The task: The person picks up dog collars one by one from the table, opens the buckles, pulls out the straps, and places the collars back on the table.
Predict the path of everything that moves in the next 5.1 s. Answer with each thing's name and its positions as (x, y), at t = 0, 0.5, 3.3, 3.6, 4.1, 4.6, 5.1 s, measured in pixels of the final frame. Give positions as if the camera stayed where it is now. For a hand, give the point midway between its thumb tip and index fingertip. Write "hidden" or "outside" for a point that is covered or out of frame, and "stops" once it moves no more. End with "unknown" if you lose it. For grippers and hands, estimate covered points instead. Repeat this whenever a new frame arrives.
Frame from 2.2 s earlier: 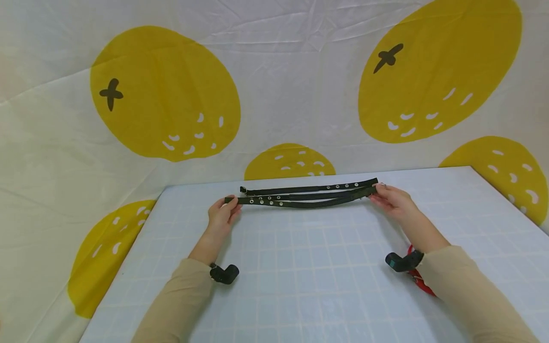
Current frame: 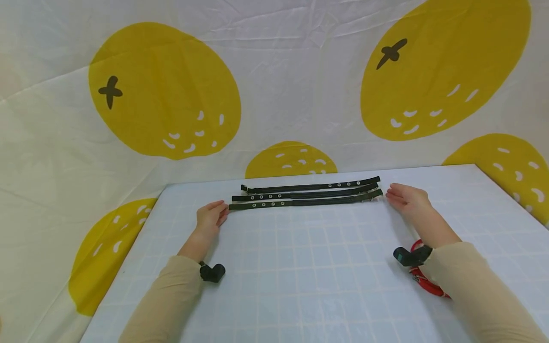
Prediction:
red dog collar: (425, 278) (425, 278) (431, 266) (421, 263) (391, 251) (351, 250) (330, 249)
left hand: (222, 205) (228, 203) (405, 259) (394, 257) (364, 246) (327, 242) (308, 238)
right hand: (391, 183) (408, 173) unknown

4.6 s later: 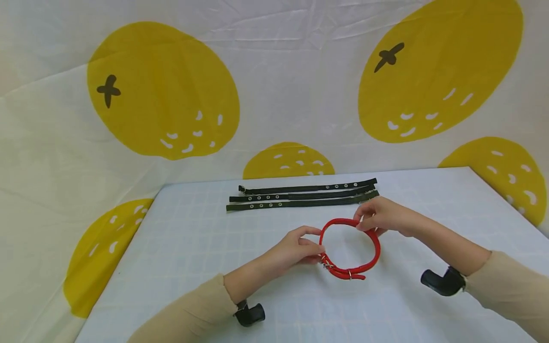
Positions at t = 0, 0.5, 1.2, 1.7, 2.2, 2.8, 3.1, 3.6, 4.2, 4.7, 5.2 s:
red dog collar: (350, 249) (331, 247) (316, 235) (314, 232) (321, 227) (319, 232) (318, 231) (322, 237) (323, 240) (328, 241) (329, 249)
left hand: (324, 242) (306, 238) (292, 229) (292, 229) (289, 222) (315, 228) (314, 231) (315, 233) (313, 231) (313, 227) (308, 222)
right hand: (355, 228) (334, 225) (321, 261) (319, 249) (325, 232) (321, 229) (318, 230) (320, 234) (322, 234) (324, 229) (323, 227)

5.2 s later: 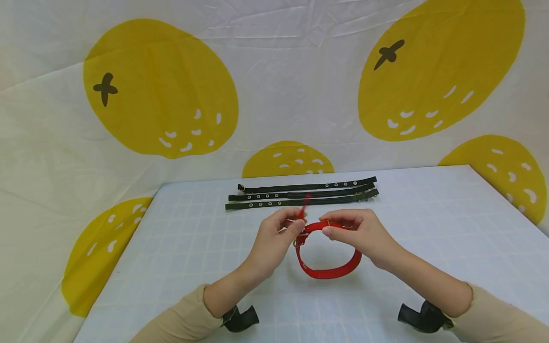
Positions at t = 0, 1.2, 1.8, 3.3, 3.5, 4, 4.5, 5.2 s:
red dog collar: (328, 249) (307, 236) (302, 236) (308, 234) (309, 231) stops
left hand: (307, 221) (308, 230) (302, 235) (305, 227) (305, 227) (299, 228) (297, 225) (294, 224)
right hand: (322, 227) (325, 216) (338, 215) (324, 233) (325, 232) (331, 230) (331, 228) (335, 225)

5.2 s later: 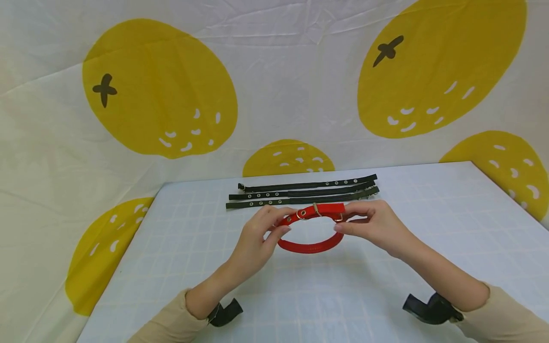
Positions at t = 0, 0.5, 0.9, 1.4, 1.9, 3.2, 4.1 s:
red dog collar: (311, 229) (310, 230) (312, 235) (309, 241) stops
left hand: (293, 222) (291, 222) (294, 226) (299, 232) (310, 237) (299, 236) (253, 200)
right hand: (334, 224) (335, 223) (335, 229) (326, 232) (319, 232) (332, 235) (362, 210)

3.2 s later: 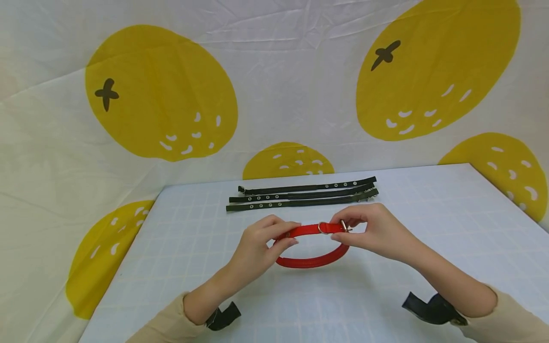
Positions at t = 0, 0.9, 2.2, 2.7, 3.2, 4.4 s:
red dog collar: (312, 245) (313, 244) (302, 211) (299, 211) (298, 210) (304, 211)
left hand: (299, 238) (253, 202) (230, 203) (228, 207) (229, 208) (228, 215)
right hand: (331, 236) (361, 211) (386, 184) (373, 193) (370, 202) (380, 198)

